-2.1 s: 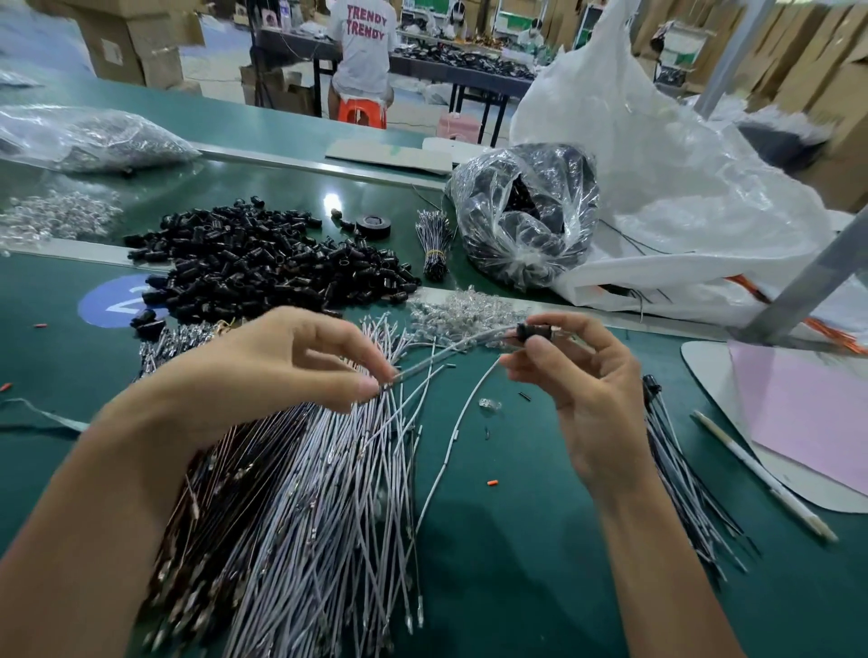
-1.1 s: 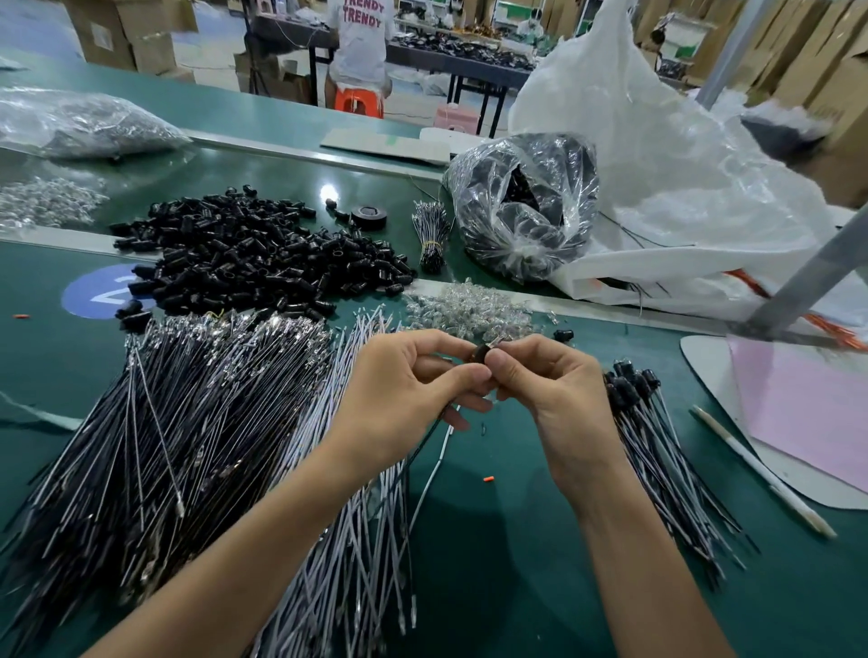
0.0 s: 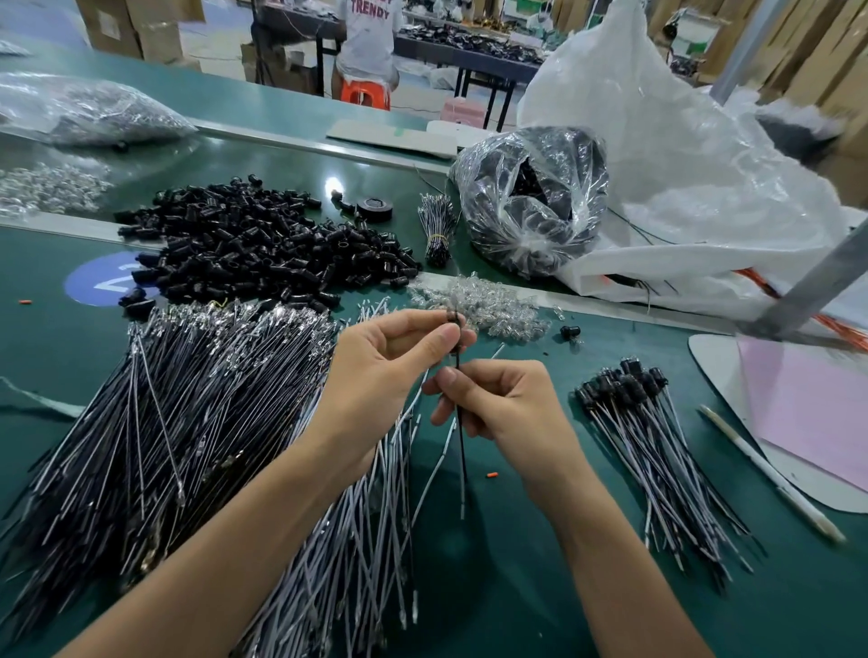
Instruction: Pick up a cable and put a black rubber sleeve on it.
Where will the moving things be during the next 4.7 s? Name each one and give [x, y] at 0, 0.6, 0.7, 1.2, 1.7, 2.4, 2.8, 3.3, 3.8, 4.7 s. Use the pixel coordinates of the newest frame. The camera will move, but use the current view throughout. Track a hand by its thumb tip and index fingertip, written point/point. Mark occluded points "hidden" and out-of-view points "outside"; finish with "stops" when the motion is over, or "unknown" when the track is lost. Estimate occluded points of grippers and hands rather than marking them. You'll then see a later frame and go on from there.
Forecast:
black rubber sleeve: [453, 323] [444, 343] [442, 343] [440, 345] [442, 342] [439, 346] [442, 347] [446, 351] [456, 325] [457, 313]
left hand: [453, 333]/[461, 324] [437, 321]/[446, 314] [437, 318]/[446, 314] [440, 320]/[439, 311] [441, 318]/[439, 307] [437, 319]/[438, 309] [442, 326]/[441, 317] [453, 328]/[446, 325] [466, 353]/[474, 329] [473, 339]/[468, 304]
right hand: [437, 369]/[426, 390] [436, 369]/[425, 390] [437, 367]/[425, 383] [437, 370]/[424, 375] [442, 365]/[433, 358] [434, 370]/[428, 366] [433, 368]/[428, 359] [433, 366]/[428, 360] [446, 362]/[440, 362] [435, 362]/[431, 372]

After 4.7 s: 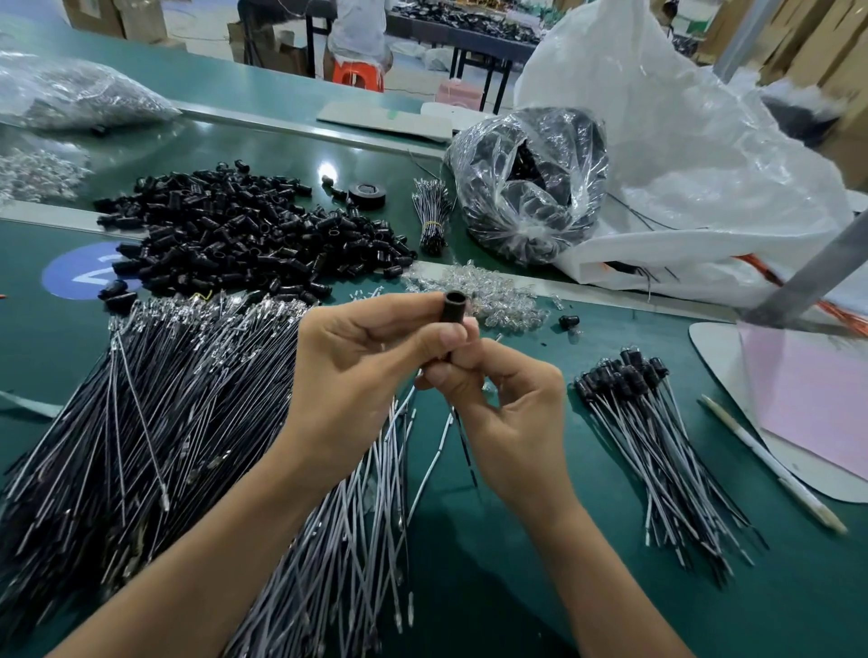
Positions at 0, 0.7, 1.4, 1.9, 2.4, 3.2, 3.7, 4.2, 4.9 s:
black rubber sleeve: [453, 308] [433, 340] [442, 346] [456, 353] [457, 352] [460, 364] [462, 356] [460, 361] [469, 379]
grey and black cable pair: [462, 434] [413, 394] hidden hidden hidden hidden hidden hidden hidden
left hand: [470, 336]/[464, 298] [435, 352]/[432, 340] [443, 354]/[440, 343] [455, 365]/[457, 350] [459, 367]/[465, 344] [453, 380]/[459, 363] [460, 366]/[466, 353] [461, 377]/[466, 359] [468, 391]/[479, 374]
right hand: [430, 359]/[426, 369] [500, 318]/[497, 314] [467, 339]/[465, 338] [484, 344]/[469, 332] [483, 346]/[469, 334] [488, 359]/[469, 350] [472, 347]/[466, 344] [472, 357]/[473, 356] [471, 382]/[474, 363]

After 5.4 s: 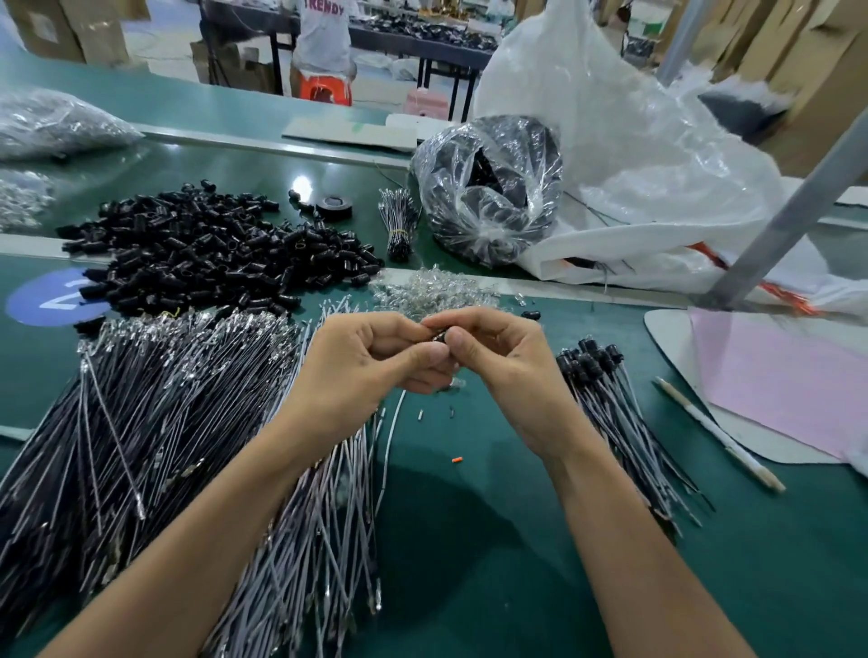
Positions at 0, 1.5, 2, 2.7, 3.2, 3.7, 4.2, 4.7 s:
grey cable: hidden [393, 362] [441, 381] [468, 441] [463, 443] stops
left hand: [445, 353]/[449, 342] [384, 382]/[364, 393] [438, 413]/[422, 412] [254, 384]/[238, 392] [118, 376]/[65, 420] [152, 404]/[108, 411] [148, 410]/[126, 405] [153, 342]/[147, 335]
right hand: [442, 330]/[427, 326] [435, 350]/[416, 355] [471, 317]/[445, 324] [464, 321]/[457, 342] [450, 322]/[442, 349] [444, 324]/[439, 351] [441, 326]/[434, 354] [438, 326]/[430, 354]

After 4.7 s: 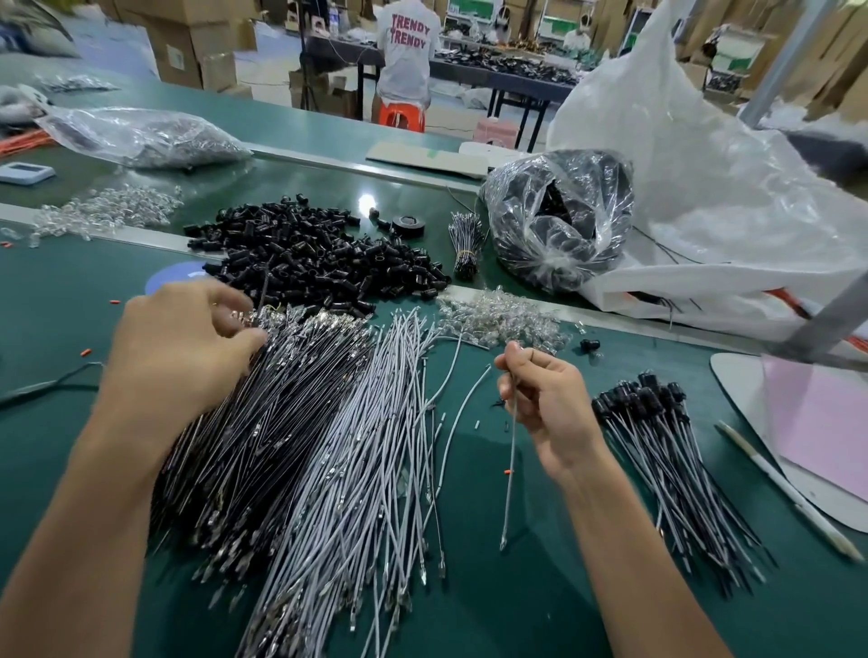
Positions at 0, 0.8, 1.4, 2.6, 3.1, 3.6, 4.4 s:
grey cable: [511, 450] [506, 375] [514, 377] [470, 364] [506, 337] [473, 359] [478, 344]
black cable: [262, 296] [484, 428] [490, 424] [460, 374] [509, 384] hidden hidden
left hand: [265, 329]/[263, 322] [502, 399]/[469, 327] [513, 423]/[514, 416] [456, 335]/[462, 344] [483, 372]/[468, 390] [358, 303]/[370, 302] [420, 328]/[430, 316]
right hand: [502, 342]/[493, 367] [528, 331]/[512, 345] [529, 328]/[510, 341] [495, 353]/[476, 334] [509, 342]/[514, 329] [496, 355]/[490, 350] [507, 348]/[507, 339]

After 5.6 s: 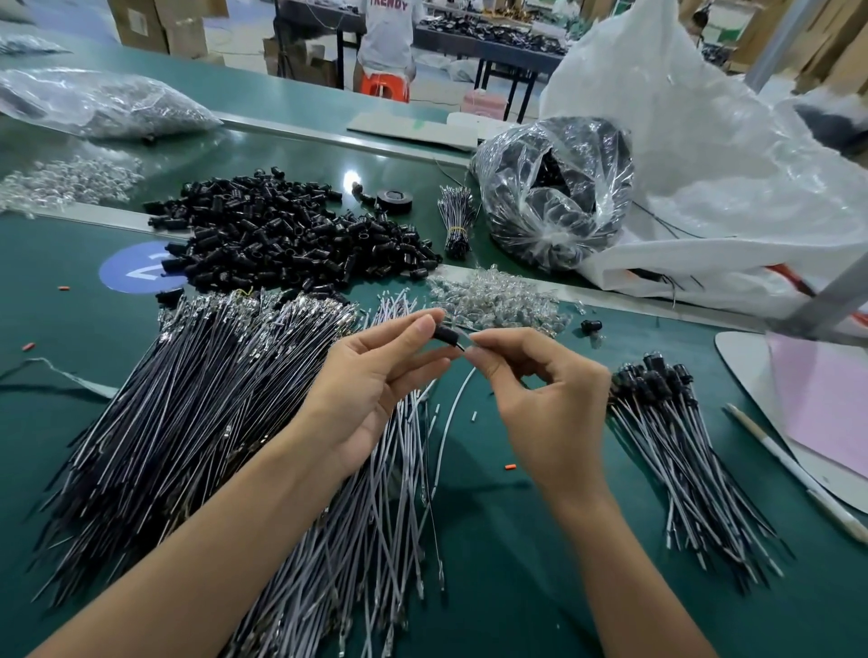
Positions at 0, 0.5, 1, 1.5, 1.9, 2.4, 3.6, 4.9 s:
grey cable: [469, 345] [476, 329] [468, 330] [475, 340] [477, 334] [477, 336] [486, 353] [487, 435]
black cable: hidden [480, 352] [476, 346] [507, 363] [506, 367] [518, 371] [520, 385] [483, 430]
black rubber sleeve: [446, 335] [434, 322] [432, 322] [451, 334] [454, 328] [455, 332] [465, 344] [461, 337]
left hand: [430, 327]/[447, 316] [418, 326]/[427, 307] [414, 324]/[420, 308] [434, 337]/[439, 317] [432, 334]/[435, 317] [434, 335]/[439, 317] [448, 337]/[456, 326] [472, 352]/[479, 332]
right hand: [474, 345]/[474, 336] [505, 334]/[498, 331] [490, 340]/[484, 331] [483, 343]/[485, 343] [481, 341]/[484, 347] [479, 344]/[482, 344] [466, 353]/[471, 335] [459, 363]/[455, 329]

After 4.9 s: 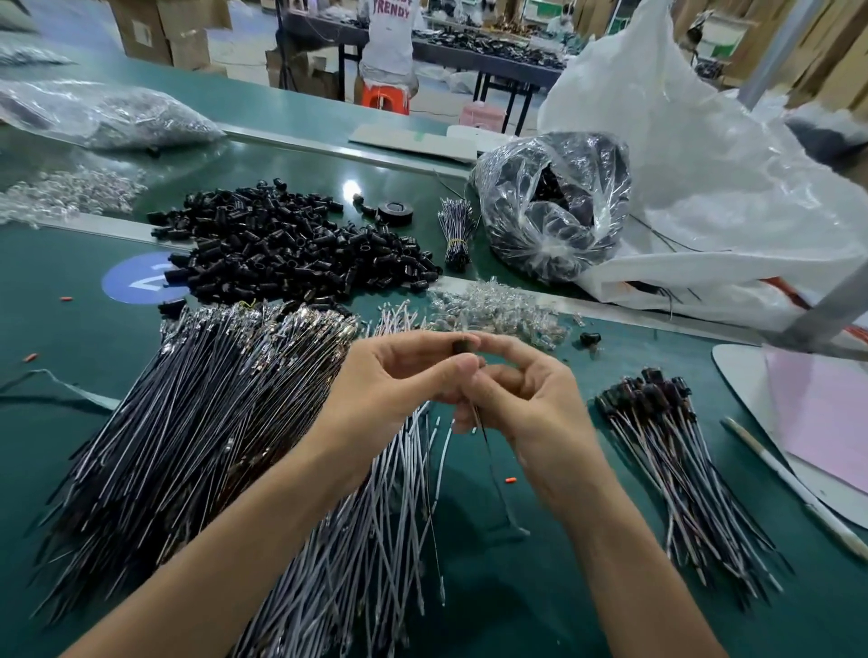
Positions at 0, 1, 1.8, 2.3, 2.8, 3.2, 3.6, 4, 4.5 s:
grey cable: [488, 448] [477, 427] [470, 428] [465, 430] [461, 437] [465, 451] [467, 437] [470, 423] hidden
black cable: [484, 442] [481, 434] [476, 432] [468, 436] [465, 445] [470, 468] [478, 466] [486, 463] hidden
black rubber sleeve: [462, 350] [448, 355] [440, 355] [440, 355] [438, 356] [439, 355] [442, 362] [455, 345] [460, 345]
left hand: [473, 365]/[480, 345] [443, 339]/[448, 327] [428, 332]/[432, 322] [421, 329]/[428, 315] [437, 335]/[443, 320] [436, 334]/[439, 331] [437, 346]/[439, 343] [467, 366]/[476, 332] [473, 369]/[479, 327]
right hand: [460, 376]/[456, 342] [442, 380]/[459, 338] [440, 377]/[444, 385] [447, 372]/[448, 390] [439, 377]/[433, 378] [440, 372]/[430, 373] [430, 377]/[436, 369] [453, 370]/[453, 374] [448, 372]/[447, 382]

